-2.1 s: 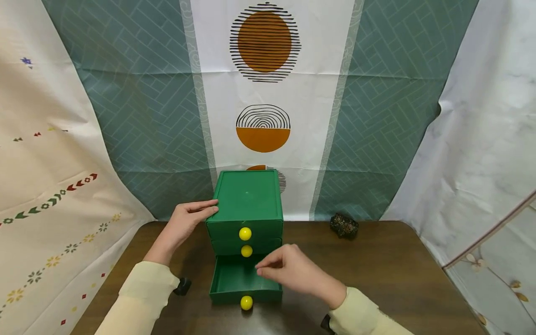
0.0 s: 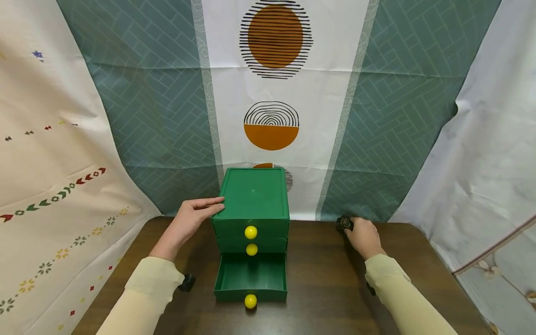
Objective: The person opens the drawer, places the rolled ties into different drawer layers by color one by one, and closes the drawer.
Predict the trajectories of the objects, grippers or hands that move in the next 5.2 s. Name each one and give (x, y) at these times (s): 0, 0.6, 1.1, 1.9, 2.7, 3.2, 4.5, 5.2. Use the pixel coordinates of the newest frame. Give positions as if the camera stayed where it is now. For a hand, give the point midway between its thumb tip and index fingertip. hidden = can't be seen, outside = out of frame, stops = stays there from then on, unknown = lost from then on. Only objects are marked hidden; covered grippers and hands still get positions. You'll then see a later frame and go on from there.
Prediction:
dark patterned rolled tie: (345, 224) (344, 229) (344, 234) (331, 227) (306, 196) (271, 228) (253, 268) (253, 272)
right hand: (347, 225) (347, 233) (349, 242) (330, 233) (307, 201) (273, 232) (252, 273) (252, 274)

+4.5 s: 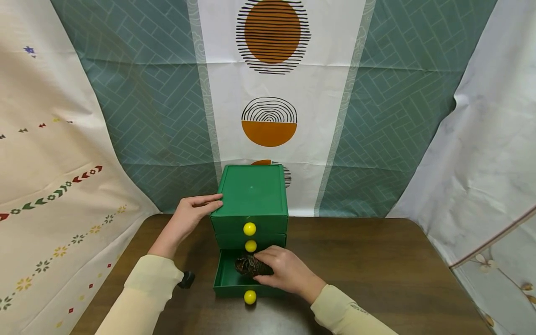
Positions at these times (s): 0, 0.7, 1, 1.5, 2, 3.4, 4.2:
right hand: (251, 270) (251, 271) (251, 273) (249, 274) (249, 272) (250, 300) (246, 300)

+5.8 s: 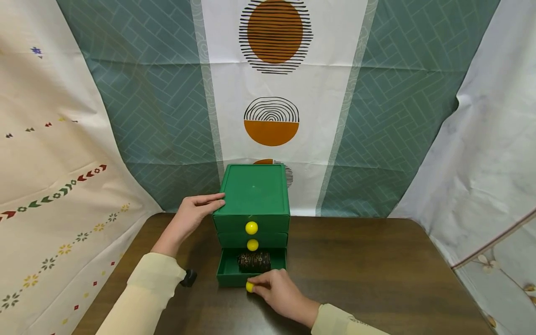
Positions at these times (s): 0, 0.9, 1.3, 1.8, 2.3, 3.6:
green drawer with yellow knob: (252, 268) (254, 262) (254, 260) (255, 258) stops
right hand: (245, 286) (249, 276) (250, 270) (252, 264) (252, 261) (252, 258)

